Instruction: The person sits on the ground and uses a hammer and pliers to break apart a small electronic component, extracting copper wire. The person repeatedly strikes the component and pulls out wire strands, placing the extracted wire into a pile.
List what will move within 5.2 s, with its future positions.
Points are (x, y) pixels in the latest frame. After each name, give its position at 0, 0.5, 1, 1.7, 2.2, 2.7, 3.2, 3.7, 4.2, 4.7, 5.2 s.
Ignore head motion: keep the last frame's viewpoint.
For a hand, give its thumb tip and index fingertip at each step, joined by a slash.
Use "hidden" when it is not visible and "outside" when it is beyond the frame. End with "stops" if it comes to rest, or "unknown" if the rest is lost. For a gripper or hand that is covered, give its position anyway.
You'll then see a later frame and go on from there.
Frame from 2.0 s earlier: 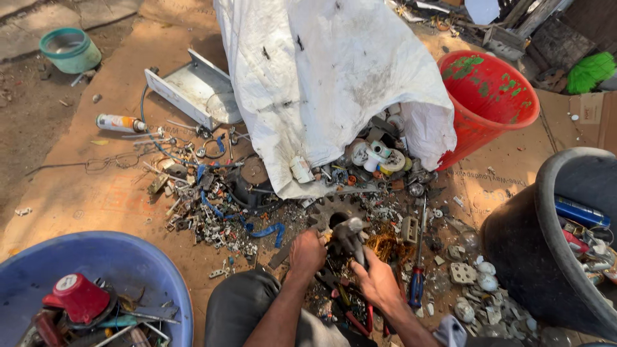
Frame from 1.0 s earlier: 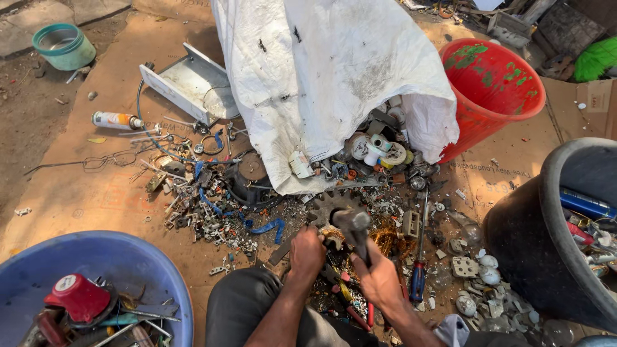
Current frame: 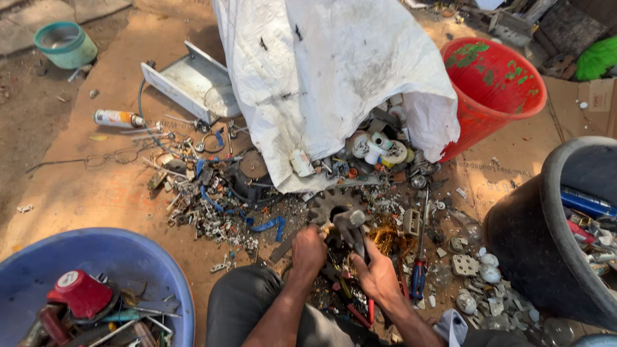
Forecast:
hammer: (359, 246) (357, 248) (362, 241) (364, 259) (373, 256) (339, 314) (345, 311) stops
small copper coil component: (326, 228) (325, 232) (325, 229) (329, 229) (331, 233) (339, 235) (359, 246) (352, 245) (356, 246) stops
left hand: (319, 240)/(316, 237) (321, 235)/(322, 240) (316, 237)/(318, 238) (327, 240)/(327, 235) (324, 240)/(323, 232) (334, 241)/(336, 233) (350, 240)/(356, 237) (342, 232)/(345, 233) (352, 230)/(360, 244) (355, 239)/(358, 242) (352, 240)/(354, 236)
right hand: (352, 258)/(356, 242) (352, 256)/(354, 243) (357, 251)/(362, 234) (357, 265)/(364, 244) (364, 267)/(372, 250) (334, 321)/(341, 318) (367, 251)/(366, 247) (358, 253)/(363, 258) (368, 250)/(365, 247) (367, 251)/(366, 258) (368, 252)/(368, 257)

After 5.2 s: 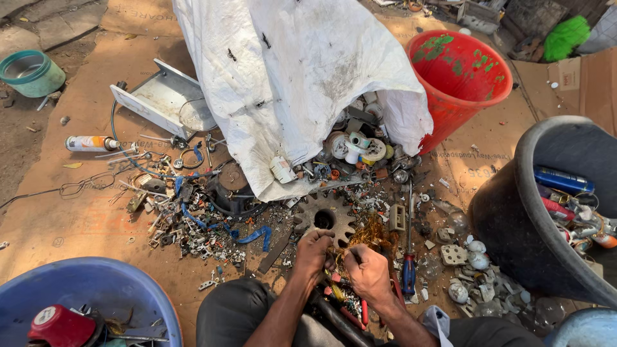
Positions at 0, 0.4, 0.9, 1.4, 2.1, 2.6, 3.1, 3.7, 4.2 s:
hammer: (331, 312) (331, 312) (331, 312) (331, 312) (331, 312) (331, 312) (343, 295) (350, 244) (339, 249)
small copper coil component: (336, 249) (333, 249) (340, 243) (339, 243) (342, 241) (318, 232) (316, 232) (312, 230) (308, 231)
left hand: (332, 240)/(334, 236) (327, 227)/(331, 249) (333, 235)/(338, 235) (333, 238)/(335, 236) (336, 242)/(338, 236) (310, 235)/(307, 231) (307, 235)/(306, 234) stops
right hand: (348, 250)/(349, 255) (341, 253)/(342, 249) (348, 248)/(343, 251) (348, 248)/(347, 246) (353, 246)/(346, 239) (335, 273)/(338, 263) (334, 299)/(339, 285) (341, 254)/(344, 235) (337, 255)/(338, 248)

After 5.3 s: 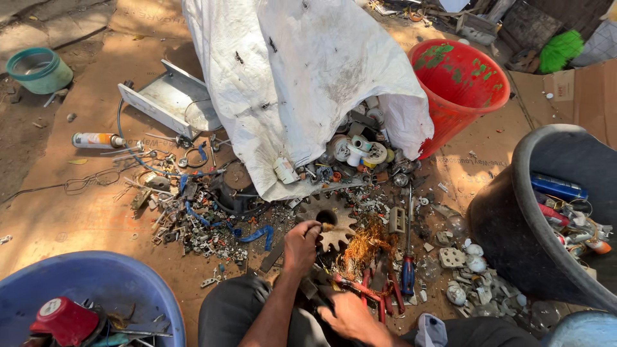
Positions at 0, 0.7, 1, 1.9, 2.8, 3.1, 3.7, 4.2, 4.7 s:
small copper coil component: (327, 227) (340, 240) (343, 244) (332, 238) (337, 240) (341, 240) (338, 239) stops
left hand: (317, 226)/(320, 222) (333, 237)/(339, 236) (334, 242)/(336, 240) (324, 233)/(328, 233) (332, 238)/(336, 237) (328, 235)/(334, 237) (332, 238)/(335, 238) (331, 238)/(337, 238) (328, 232)/(334, 231)
right hand: (320, 305)/(328, 297) (360, 243)/(359, 244) (345, 253)/(352, 233) (357, 244)/(354, 242) (357, 239)/(356, 243) (351, 247)/(348, 246) (356, 243)/(355, 243) (355, 245)/(352, 246) (357, 239)/(357, 241)

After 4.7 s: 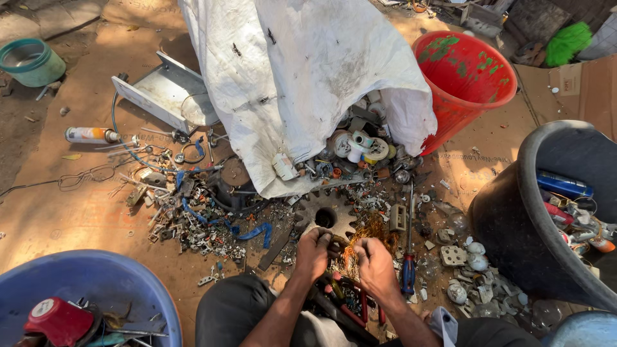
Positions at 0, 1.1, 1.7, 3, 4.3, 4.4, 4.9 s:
small copper coil component: (338, 241) (325, 244) (344, 237) (354, 238) (355, 228) stops
red-handled pliers: (353, 283) (353, 283) (353, 283) (331, 279) (330, 266) stops
small yellow-handled tool: (336, 288) (333, 276) (338, 286) stops
left hand: (331, 233)/(337, 232) (313, 230)/(320, 232) (321, 224)/(326, 226) (329, 254)/(343, 243) (332, 276)/(332, 261) (333, 275)/(334, 260) (340, 271)/(336, 260)
right hand: (361, 241)/(361, 242) (336, 261)/(338, 265) (353, 250)/(346, 251) (366, 244)/(359, 239) (365, 233)/(361, 230) (366, 235)/(362, 231) (364, 238)/(360, 233)

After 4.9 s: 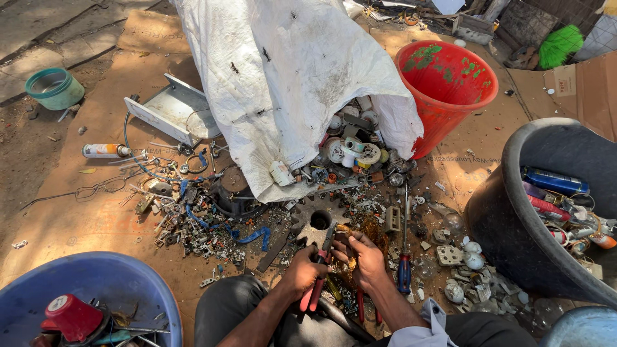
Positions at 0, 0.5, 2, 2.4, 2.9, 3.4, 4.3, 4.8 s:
small copper coil component: (344, 229) (341, 235) (344, 229) (310, 213) (331, 221) (321, 212) (331, 220) (327, 220)
red-handled pliers: (321, 262) (316, 260) (320, 258) (298, 245) (310, 250) (302, 242) (310, 251) (311, 251)
copper wire strands: hidden hidden (363, 229) (348, 213) (339, 225) (348, 219) (340, 228) (354, 220)
left hand: (329, 269)/(325, 259) (320, 272)/(323, 252) (316, 268)/(318, 259) (310, 257)/(307, 253) (309, 263)/(305, 253) (308, 261)/(306, 253) (316, 268)/(313, 260) (315, 271)/(314, 268)
right hand: (353, 238)/(349, 234) (343, 241)/(343, 233) (373, 237)/(369, 240) (404, 218)/(406, 215) (337, 237)/(342, 220) (377, 216)/(371, 220) (343, 229)/(344, 232) (373, 217)/(374, 216)

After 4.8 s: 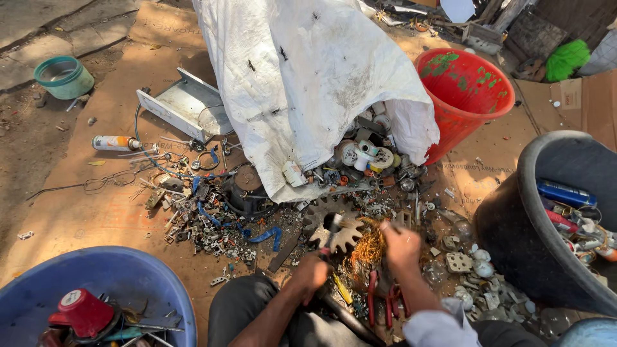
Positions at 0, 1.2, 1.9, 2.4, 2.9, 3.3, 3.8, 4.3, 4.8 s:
small copper coil component: (341, 221) hidden (352, 221) (332, 214) (334, 216) (350, 223) (356, 225) (339, 213) (332, 213)
red-handled pliers: (324, 252) (331, 252) (331, 258) (320, 245) (318, 248) (331, 252) (336, 256) (324, 247) (321, 244)
copper wire strands: (369, 223) (368, 230) (375, 223) (374, 217) (367, 224) (361, 229) (370, 229) (372, 230) (384, 224)
left hand: (328, 271)/(326, 268) (335, 271)/(329, 262) (335, 270)/(336, 262) (331, 259)/(331, 263) (327, 259)/(321, 254) (336, 268)/(325, 258) (338, 272)/(337, 276) (333, 266)/(331, 274) (329, 257)/(328, 265)
right hand: (390, 220)/(390, 219) (371, 226)/(369, 225) (388, 222)/(390, 220) (418, 224)/(418, 224) (368, 234)/(379, 212) (365, 233)/(365, 231) (377, 227)/(374, 225) (385, 227)/(387, 226) (403, 226)/(402, 224)

